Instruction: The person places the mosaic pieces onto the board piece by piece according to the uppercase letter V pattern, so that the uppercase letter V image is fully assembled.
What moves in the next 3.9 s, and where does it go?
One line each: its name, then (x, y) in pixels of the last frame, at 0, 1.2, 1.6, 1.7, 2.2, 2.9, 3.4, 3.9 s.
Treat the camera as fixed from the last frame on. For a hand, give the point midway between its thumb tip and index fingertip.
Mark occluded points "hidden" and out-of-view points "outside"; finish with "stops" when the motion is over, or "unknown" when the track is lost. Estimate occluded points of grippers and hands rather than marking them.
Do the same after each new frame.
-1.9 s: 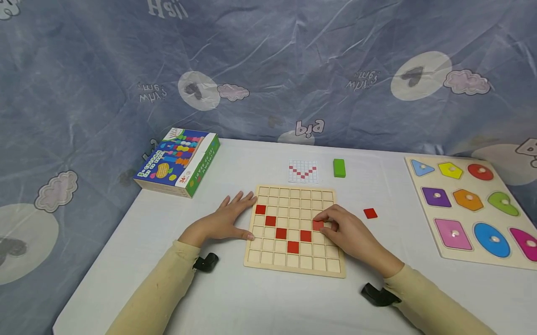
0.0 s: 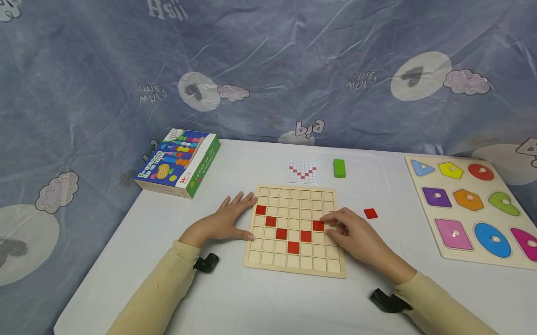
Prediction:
red square mosaic tile: (371, 213) hidden (371, 214) (371, 214) (369, 215) (358, 220) stops
right hand: (330, 228) (362, 222) (372, 217) (375, 216) (376, 215) (363, 221) stops

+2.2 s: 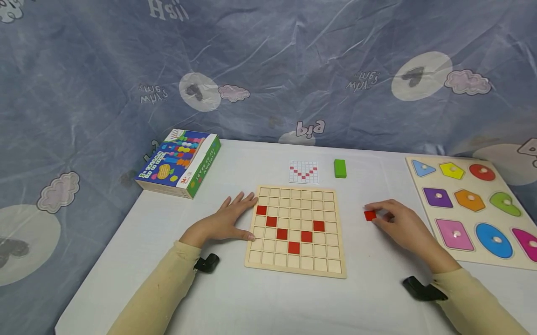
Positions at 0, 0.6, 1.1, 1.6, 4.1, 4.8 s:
red square mosaic tile: (370, 215) (359, 220) (360, 221) (360, 221) (331, 215) (331, 215)
right hand: (377, 215) (364, 221) (365, 222) (364, 222) (340, 215) (339, 217)

